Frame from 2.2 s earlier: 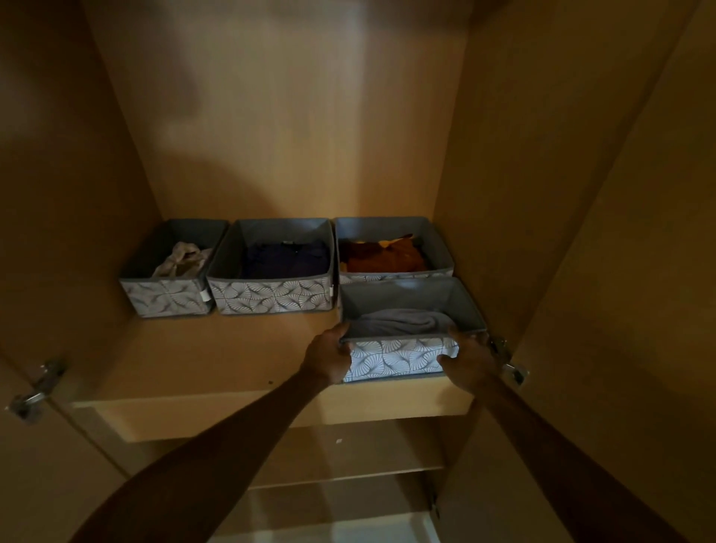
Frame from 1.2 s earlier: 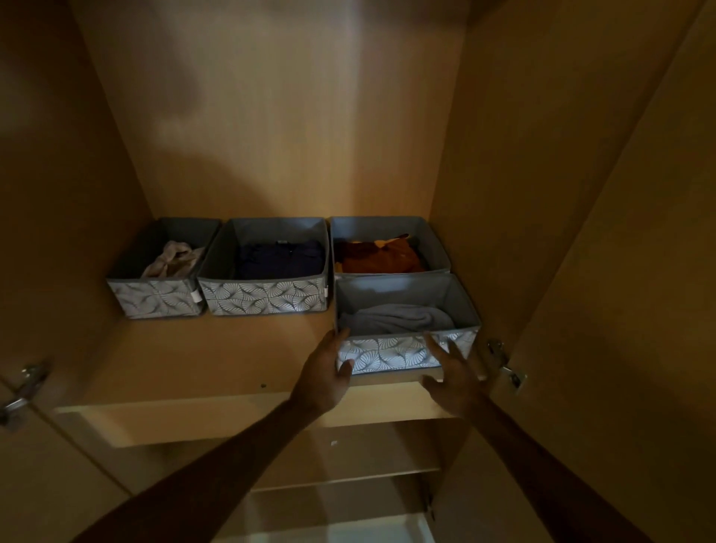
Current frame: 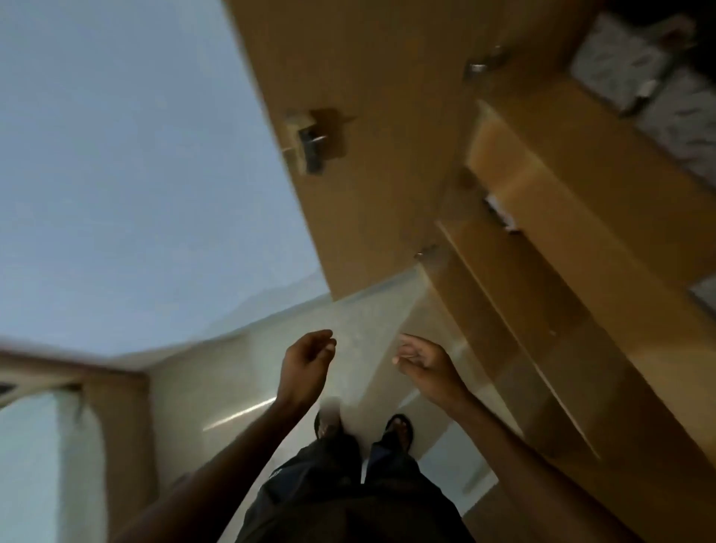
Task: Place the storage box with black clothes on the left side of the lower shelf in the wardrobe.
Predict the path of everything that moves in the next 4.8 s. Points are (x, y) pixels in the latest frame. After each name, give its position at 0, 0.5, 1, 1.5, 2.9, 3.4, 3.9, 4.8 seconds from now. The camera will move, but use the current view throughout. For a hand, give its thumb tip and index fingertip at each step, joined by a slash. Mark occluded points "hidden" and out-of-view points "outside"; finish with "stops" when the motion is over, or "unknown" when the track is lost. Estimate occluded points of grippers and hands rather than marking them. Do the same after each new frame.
small patterned storage box with black clothes and star-logo garment: hidden (164, 535) (164, 535) (164, 535) (32, 539) (94, 474) (273, 372) (511, 140)
left hand: (330, 351)/(333, 336) outside/(75, 524) outside outside outside (33, 524)/(49, 485) (210, 381)/(234, 364) (467, 106)/(488, 109)
right hand: (393, 362)/(396, 339) (153, 479)/(154, 455) outside (149, 532)/(149, 531) (70, 521)/(84, 486) (148, 483)/(147, 440) (325, 390)/(326, 353) (563, 156)/(570, 126)

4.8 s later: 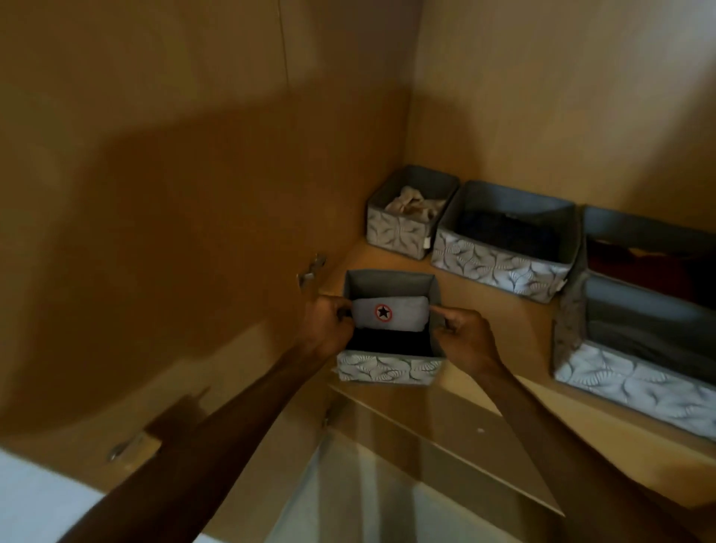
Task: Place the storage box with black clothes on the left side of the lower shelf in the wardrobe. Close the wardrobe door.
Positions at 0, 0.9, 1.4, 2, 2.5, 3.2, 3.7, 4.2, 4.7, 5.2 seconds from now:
small patterned storage box with black clothes and star-logo garment: (389, 328) (378, 258) stops
left hand: (341, 321)/(359, 315) (358, 303)/(355, 252) (361, 294)/(355, 242) (369, 306)/(364, 278) (404, 405)/(404, 389) outside outside unknown
right hand: (439, 331)/(428, 305) (385, 289)/(388, 265) (388, 274)/(385, 258) (411, 292)/(404, 278) (468, 423)/(462, 412) outside unknown

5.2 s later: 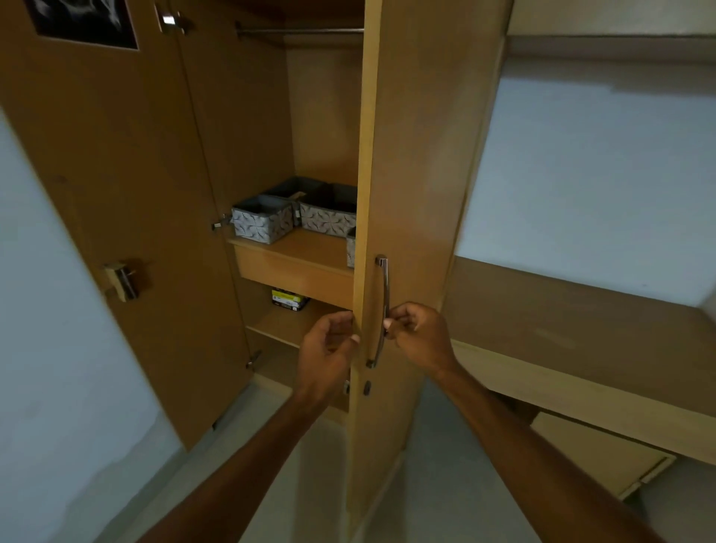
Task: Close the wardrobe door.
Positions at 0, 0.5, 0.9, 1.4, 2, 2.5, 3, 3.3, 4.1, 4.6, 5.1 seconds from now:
wooden wardrobe door with handle and keyhole: (412, 241) (396, 224) (406, 211) (424, 208) (436, 205) (427, 198) (348, 268) stops
wooden wardrobe door with handle, inner latch and poster: (140, 224) (140, 224) (140, 224) (140, 224) (140, 224) (140, 224) (140, 224) (140, 224) (171, 204) (228, 193) (266, 179)
left hand: (355, 337)/(353, 314) (290, 295)/(291, 260) (263, 232)/(283, 232) (276, 203)/(296, 213) (292, 188)/(307, 203) (294, 203)/(304, 208) (236, 243)/(240, 241) (138, 253)/(142, 251) (77, 225)/(87, 222) (168, 219)/(174, 217) (249, 210)/(252, 211)
right hand: (384, 322)/(384, 321) (306, 271)/(308, 277) (296, 246)/(298, 249) (304, 221)/(306, 227) (316, 211)/(317, 214) (313, 215)/(315, 212) (264, 252)/(267, 249) (183, 259)/(182, 254) (110, 233)/(112, 229) (170, 226)/(174, 211) (254, 213)/(264, 174)

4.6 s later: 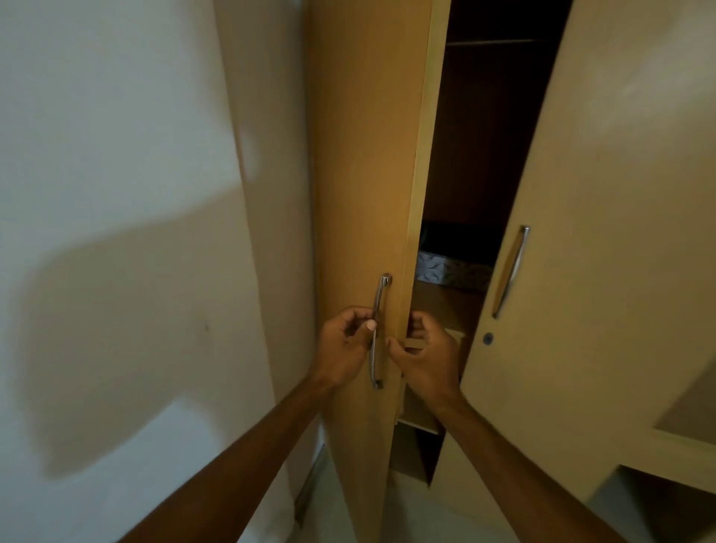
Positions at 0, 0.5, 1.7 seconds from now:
wooden wardrobe door with handle, inner latch and poster: (364, 252) (407, 220) (407, 203)
left hand: (370, 323)/(377, 318) (455, 292)/(457, 292) (479, 259)/(481, 260)
right hand: (385, 337)/(395, 316) (468, 298)/(509, 248) (489, 262)/(503, 220)

